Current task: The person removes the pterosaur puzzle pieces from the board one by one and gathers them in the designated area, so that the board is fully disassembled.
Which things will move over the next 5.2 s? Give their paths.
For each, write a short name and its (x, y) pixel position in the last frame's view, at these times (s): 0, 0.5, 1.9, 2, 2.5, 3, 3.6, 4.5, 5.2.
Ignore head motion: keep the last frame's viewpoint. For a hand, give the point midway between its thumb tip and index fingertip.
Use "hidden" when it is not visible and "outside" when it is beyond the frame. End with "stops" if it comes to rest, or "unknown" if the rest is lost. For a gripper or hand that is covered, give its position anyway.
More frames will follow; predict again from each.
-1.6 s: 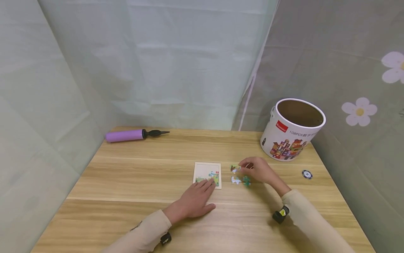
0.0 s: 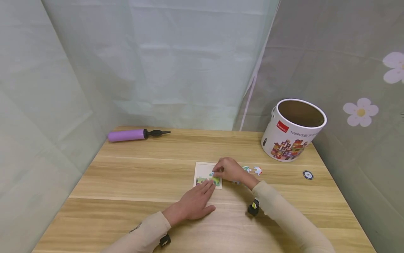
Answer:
light blue and green puzzle piece: (214, 174) (214, 173) (228, 172) (231, 172) (246, 175) (257, 180) (258, 182) stops
right hand: (206, 175) (206, 174) (221, 168) (223, 169) (240, 172) (250, 176) (252, 179) (237, 168) (210, 169)

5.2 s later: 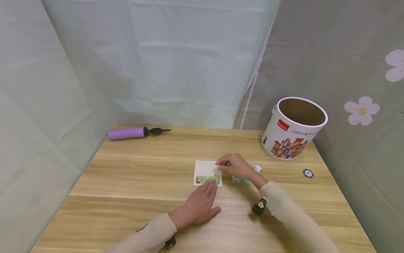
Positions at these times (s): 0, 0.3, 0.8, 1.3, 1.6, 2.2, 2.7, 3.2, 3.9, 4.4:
green and purple corner puzzle piece: (199, 179) (199, 179) (199, 179) (200, 179) (200, 179) (203, 175) (219, 173) (232, 180) (237, 189) (237, 190)
right hand: (210, 167) (200, 170) (193, 175) (192, 178) (193, 177) (195, 170) (213, 168) (225, 175) (230, 185) (230, 187)

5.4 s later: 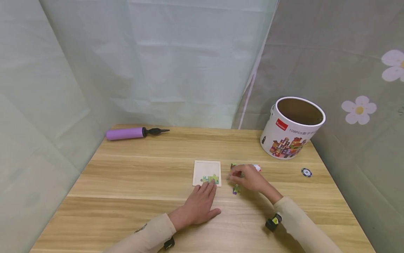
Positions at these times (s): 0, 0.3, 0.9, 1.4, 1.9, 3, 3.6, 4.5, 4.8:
green edge puzzle piece: (207, 179) (207, 179) (207, 179) (207, 179) (206, 180) (216, 175) (235, 178) (248, 192) (248, 192)
left hand: (212, 198) (213, 199) (215, 202) (215, 202) (215, 202) (215, 202) (202, 194) stops
right hand: (223, 178) (218, 176) (206, 172) (197, 179) (197, 180) (210, 170) (228, 176) (240, 190) (240, 190)

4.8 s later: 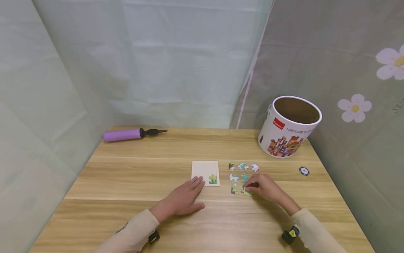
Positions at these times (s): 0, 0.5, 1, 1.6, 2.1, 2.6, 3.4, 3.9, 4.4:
yellow-green corner puzzle piece: (213, 179) (213, 179) (213, 179) (213, 179) (212, 179) (212, 178) (221, 179) (237, 180) (251, 186)
right hand: (238, 190) (232, 180) (212, 173) (205, 177) (205, 178) (205, 178) (215, 174) (231, 177) (244, 182)

